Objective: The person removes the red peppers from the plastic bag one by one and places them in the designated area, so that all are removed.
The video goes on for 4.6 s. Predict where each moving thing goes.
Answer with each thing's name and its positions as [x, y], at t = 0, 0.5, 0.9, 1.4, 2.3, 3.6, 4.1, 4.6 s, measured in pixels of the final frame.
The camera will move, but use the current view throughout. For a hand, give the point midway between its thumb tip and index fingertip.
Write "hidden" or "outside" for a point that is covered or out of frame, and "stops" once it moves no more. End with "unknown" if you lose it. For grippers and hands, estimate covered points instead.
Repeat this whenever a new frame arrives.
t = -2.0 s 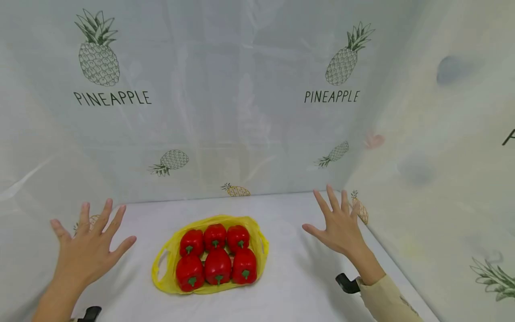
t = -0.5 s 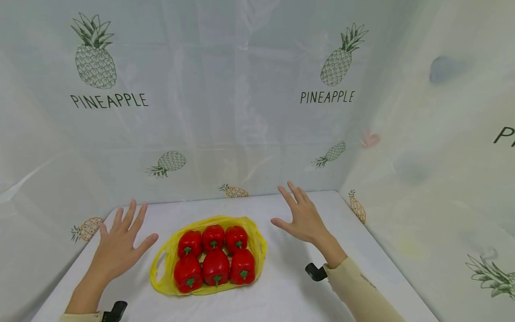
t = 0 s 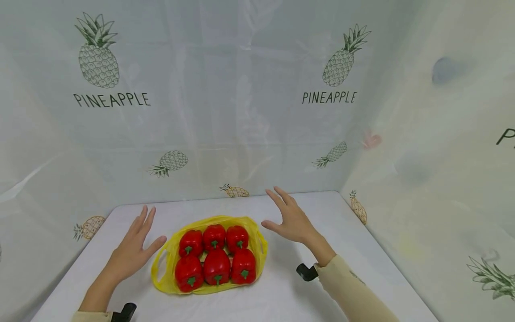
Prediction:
left hand: [157, 226] [162, 227] [166, 231] [169, 239] [173, 253] [176, 258] stops
right hand: [265, 209] [257, 211] [248, 216] [238, 227] [233, 235] [233, 240] stops

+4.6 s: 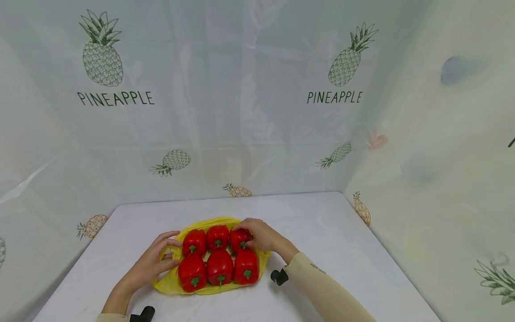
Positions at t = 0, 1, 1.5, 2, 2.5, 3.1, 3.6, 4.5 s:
red bell pepper: [241, 240] [246, 228] [264, 213] [280, 211] [287, 216] [286, 219] stops
right hand: [237, 242] [245, 229] [265, 214] [281, 211] [288, 215] [287, 219] [287, 220] [288, 213]

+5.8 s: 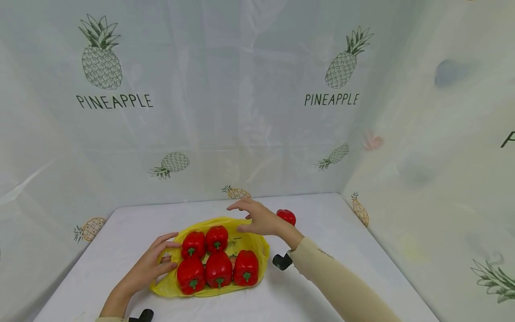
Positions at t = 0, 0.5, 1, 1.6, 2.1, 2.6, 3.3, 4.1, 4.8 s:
red bell pepper: [216, 238] [216, 238] [216, 238] [217, 239] [216, 240] [218, 242] [221, 236] [250, 216] [291, 206]
right hand: [231, 223] [220, 233] [218, 238] [215, 241] [215, 243] [215, 243] [220, 235] [250, 216] [294, 208]

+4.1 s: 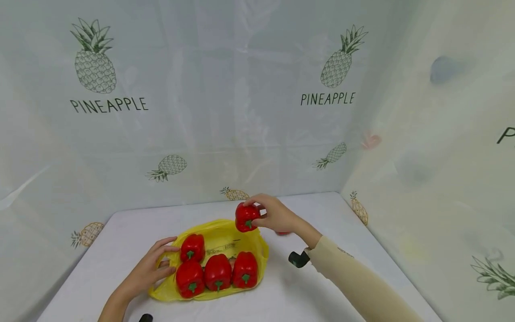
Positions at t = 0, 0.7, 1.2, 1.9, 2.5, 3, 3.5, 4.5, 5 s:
red bell pepper: [247, 217] [288, 207] [310, 211] [311, 216] [308, 220] stops
right hand: [248, 217] [292, 208] [315, 211] [316, 215] [312, 219] [312, 220] [313, 218] [278, 206] [248, 211]

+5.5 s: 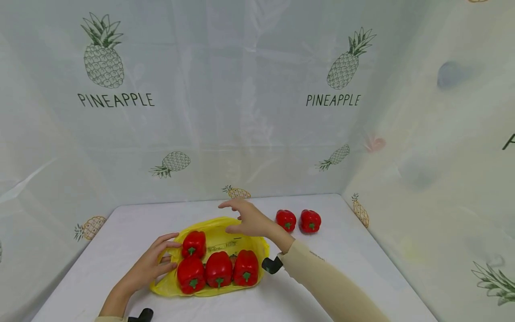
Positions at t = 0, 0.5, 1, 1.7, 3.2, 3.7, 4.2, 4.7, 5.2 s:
red bell pepper: [194, 244] [194, 244] [194, 244] [193, 245] [201, 242] [225, 228] [260, 210] [297, 204] [322, 206]
right hand: [221, 222] [204, 234] [196, 241] [190, 248] [198, 241] [225, 227] [262, 210] [302, 204] [328, 205]

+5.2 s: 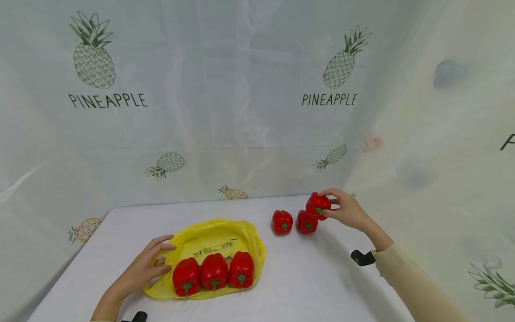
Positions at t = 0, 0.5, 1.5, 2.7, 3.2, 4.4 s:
red bell pepper: [318, 207] [329, 212] [331, 222] stops
right hand: [324, 206] [336, 211] [336, 222] [339, 214] [322, 208] [269, 229]

